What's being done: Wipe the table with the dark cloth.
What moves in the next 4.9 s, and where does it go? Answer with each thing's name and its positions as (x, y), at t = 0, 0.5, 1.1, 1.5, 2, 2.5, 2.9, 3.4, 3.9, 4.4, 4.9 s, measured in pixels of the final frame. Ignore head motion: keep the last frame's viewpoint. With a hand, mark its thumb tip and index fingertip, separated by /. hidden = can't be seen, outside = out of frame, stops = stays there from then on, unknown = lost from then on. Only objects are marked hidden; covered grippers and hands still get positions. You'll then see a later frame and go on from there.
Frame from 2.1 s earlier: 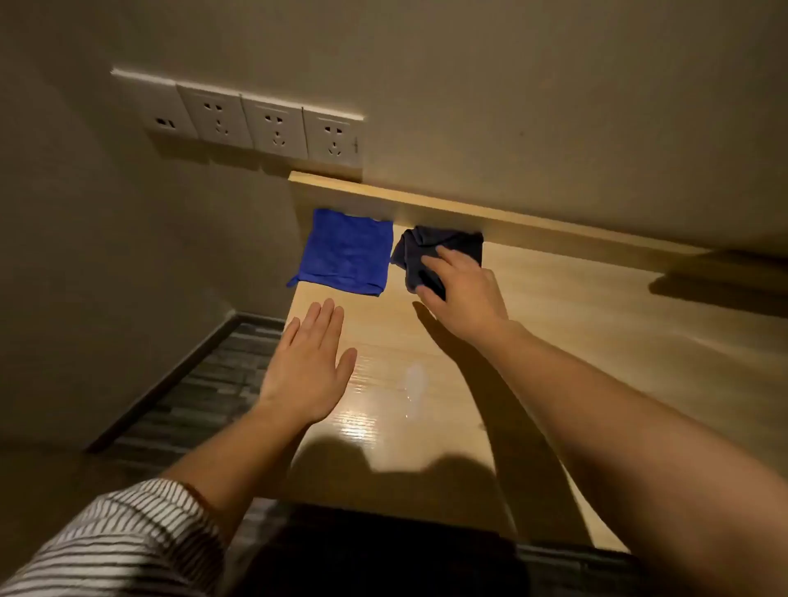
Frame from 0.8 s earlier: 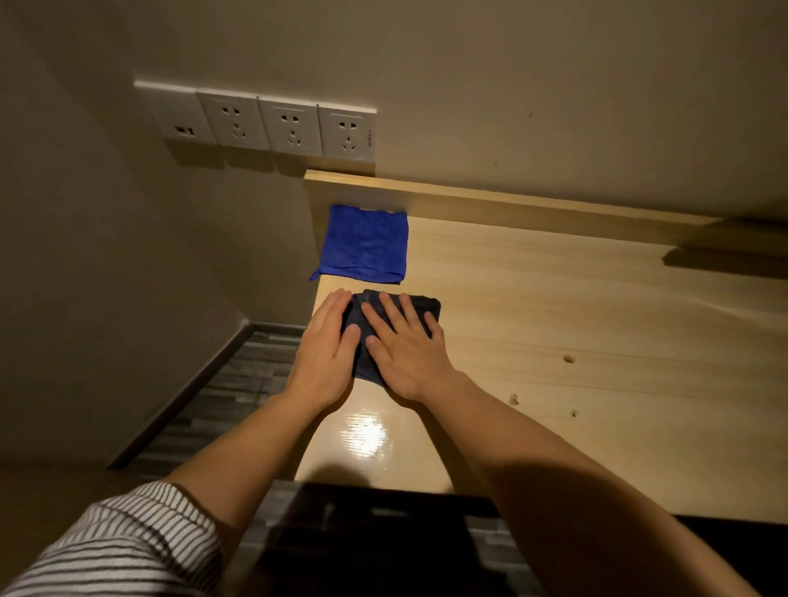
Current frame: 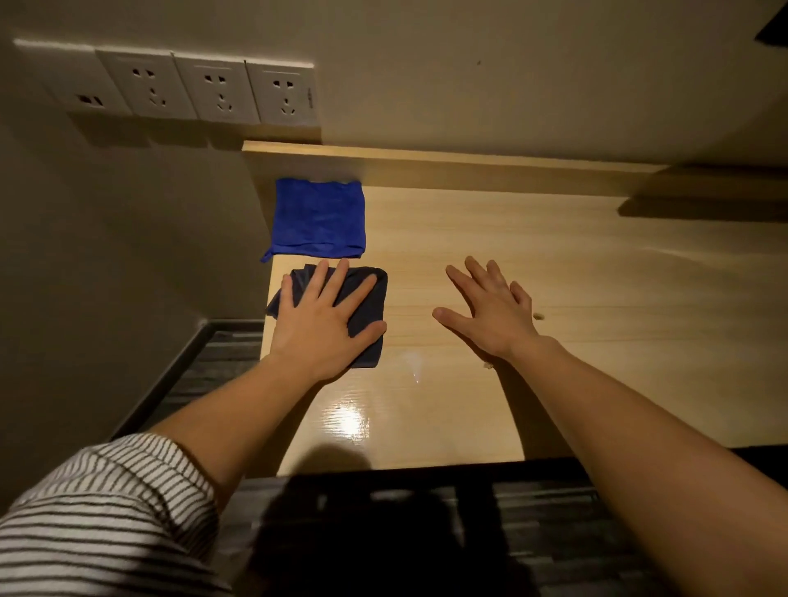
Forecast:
dark navy cloth: (332, 315) (330, 372) (349, 446) (388, 344) (413, 223) (411, 225) (412, 224) (417, 302) (413, 390) (419, 433) (501, 274)
left hand: (381, 317)/(370, 270) (376, 370)/(363, 318) (382, 439)/(374, 407) (368, 323)/(389, 326) (452, 223)/(432, 192) (355, 304)/(331, 266) (354, 302)/(331, 263) (353, 304)/(329, 267) (352, 304)/(328, 267) (404, 321)/(386, 280) (435, 327)/(401, 283)
right hand: (437, 308)/(452, 267) (437, 308)/(452, 268) (439, 310)/(452, 269) (440, 308)/(452, 267) (441, 305)/(454, 262) (387, 227)/(384, 206) (385, 232)/(383, 198) (387, 311)/(385, 268) (384, 401)/(380, 353) (409, 458)/(397, 427) (508, 263)/(491, 247)

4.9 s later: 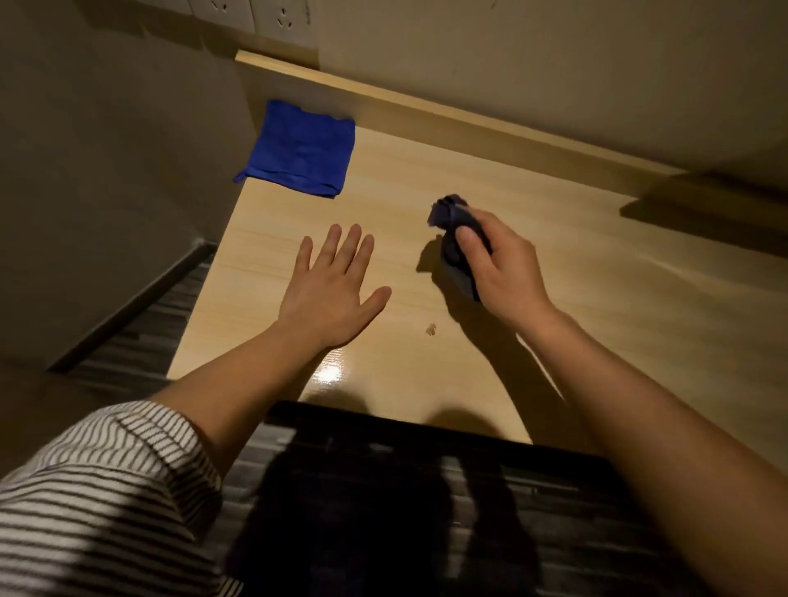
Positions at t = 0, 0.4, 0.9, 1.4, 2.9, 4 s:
dark navy cloth: (458, 241) (450, 165) (442, 225) (422, 337) (502, 184) (479, 380)
left hand: (386, 283)/(366, 233) (383, 280)/(365, 230) (382, 277)/(367, 231) (377, 277)/(366, 233) (431, 283)/(419, 239) (434, 282)/(420, 237)
right hand: (465, 231)/(455, 212) (432, 175)/(427, 156) (426, 243)/(415, 214) (405, 362)/(395, 320) (493, 189)/(475, 172) (473, 401)/(450, 370)

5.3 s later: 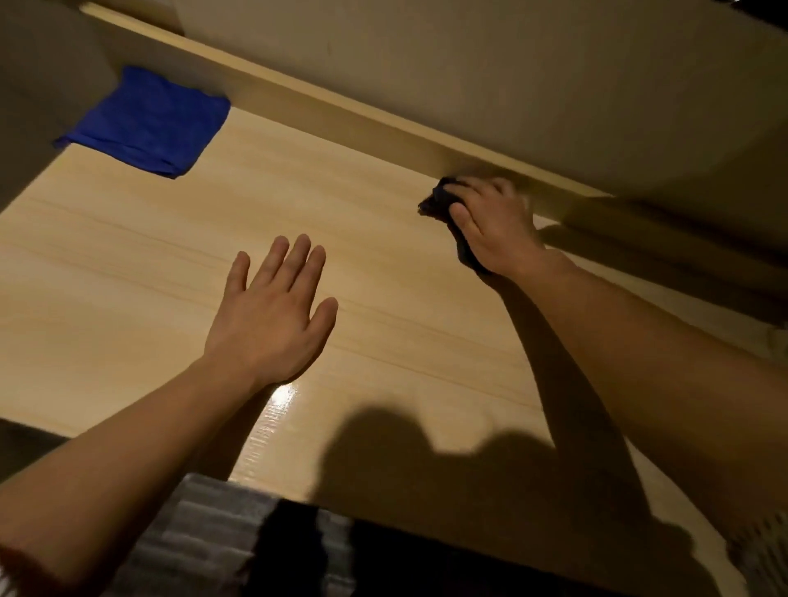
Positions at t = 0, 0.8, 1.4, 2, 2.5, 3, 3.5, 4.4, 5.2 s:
dark navy cloth: (465, 219) (443, 312) (404, 496) (514, 338) (526, 236) (534, 319) (524, 484) (612, 343) (599, 299)
left hand: (330, 294)/(315, 241) (332, 293)/(317, 242) (325, 310)/(320, 258) (433, 328)/(410, 271) (430, 328)/(409, 271) (434, 329)/(410, 271) (435, 334)/(410, 274) (513, 375)/(495, 310) (510, 375)/(493, 312)
right hand: (456, 201)/(447, 189) (426, 336)/(407, 298) (387, 509)/(364, 457) (525, 312)/(498, 292) (505, 243)/(493, 212) (504, 343)/(488, 303) (487, 498)/(472, 442) (626, 314)/(603, 300) (563, 312)/(550, 277)

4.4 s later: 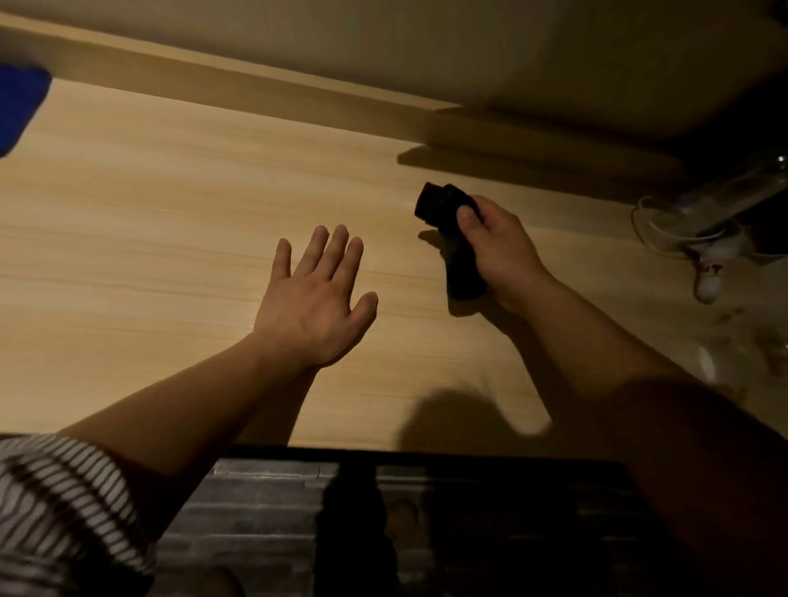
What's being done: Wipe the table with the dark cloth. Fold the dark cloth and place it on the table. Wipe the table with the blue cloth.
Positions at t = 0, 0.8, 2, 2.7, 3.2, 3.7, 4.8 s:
dark navy cloth: (454, 236) (446, 208) (282, 417) (76, 214) (100, 131) stops
bright blue cloth: (17, 103) (17, 103) (17, 103) (17, 103) (17, 103) (17, 103) (2, 117)
left hand: (373, 287)/(355, 232) (373, 288)/(354, 235) (216, 409)/(288, 434) outside/(20, 162) (9, 121)/(13, 132) outside outside/(7, 72)
right hand: (462, 207)/(446, 201) (426, 224)/(413, 195) (222, 503)/(229, 410) (88, 142)/(78, 172) (133, 81)/(190, 91) (68, 333)/(153, 318) (5, 276)/(70, 226)

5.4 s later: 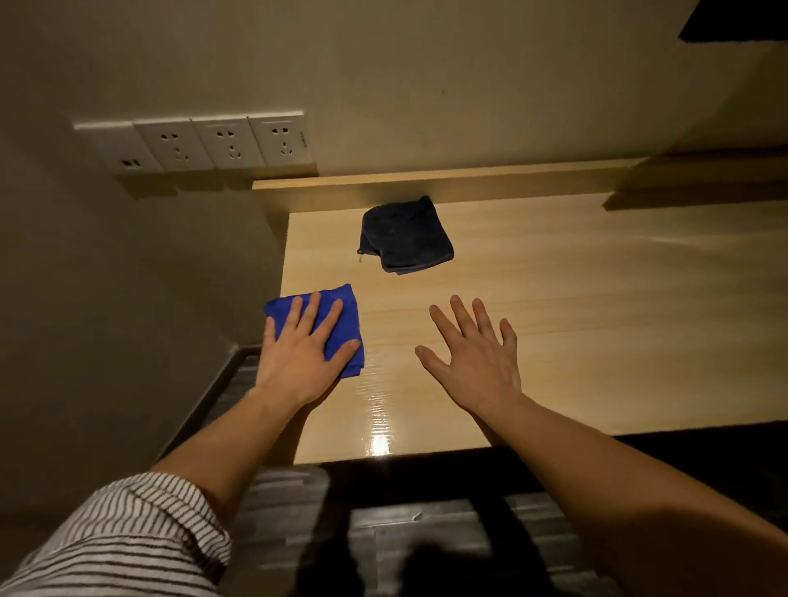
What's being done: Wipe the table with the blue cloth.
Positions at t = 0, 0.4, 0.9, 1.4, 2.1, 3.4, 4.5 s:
bright blue cloth: (316, 332) (322, 399) (377, 380) (386, 297) (410, 365) (447, 301) (501, 423)
left hand: (354, 337)/(337, 297) (351, 407)/(338, 366) (366, 364)/(373, 348) (429, 302)/(409, 268) (445, 376)/(430, 337) (387, 326)/(367, 298) (446, 314)/(426, 283)
right hand: (422, 343)/(438, 304) (424, 346)/(439, 306) (446, 337)/(448, 302) (496, 331)/(502, 293) (500, 332)/(502, 294) (432, 306)/(422, 285) (502, 455)/(473, 416)

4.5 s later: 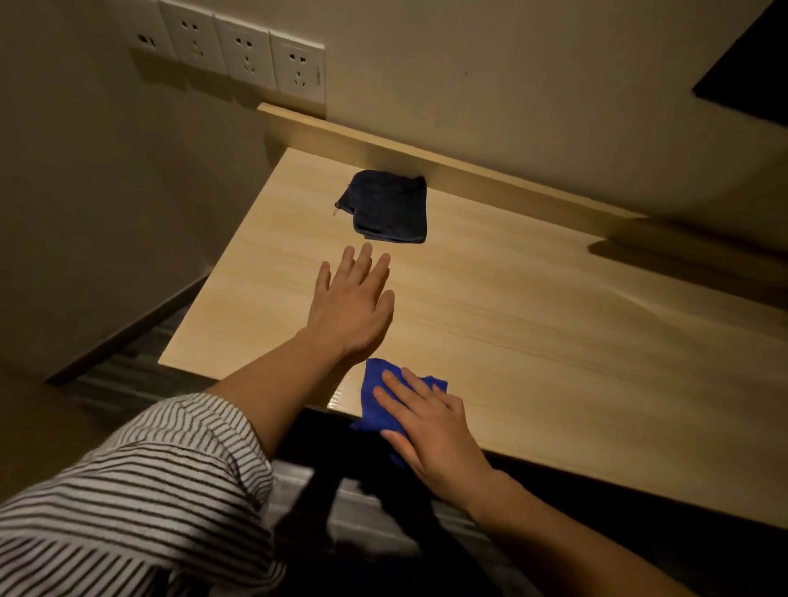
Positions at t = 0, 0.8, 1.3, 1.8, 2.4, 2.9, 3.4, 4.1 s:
bright blue cloth: (400, 404) (467, 220) (469, 276) (464, 378) (519, 393) (521, 242) (524, 297) (532, 449)
left hand: (389, 287)/(384, 253) (406, 301)/(390, 261) (408, 299)/(391, 259) (408, 301)/(391, 262) (466, 313)/(453, 274) (466, 314)/(454, 275) (467, 313)/(454, 273) (480, 313)/(474, 276)
right hand: (382, 429)/(376, 388) (448, 222)/(444, 199) (448, 284)/(443, 254) (441, 395)/(435, 351) (523, 367)/(505, 372) (502, 240)/(495, 217) (504, 301)/(492, 269) (522, 459)/(495, 415)

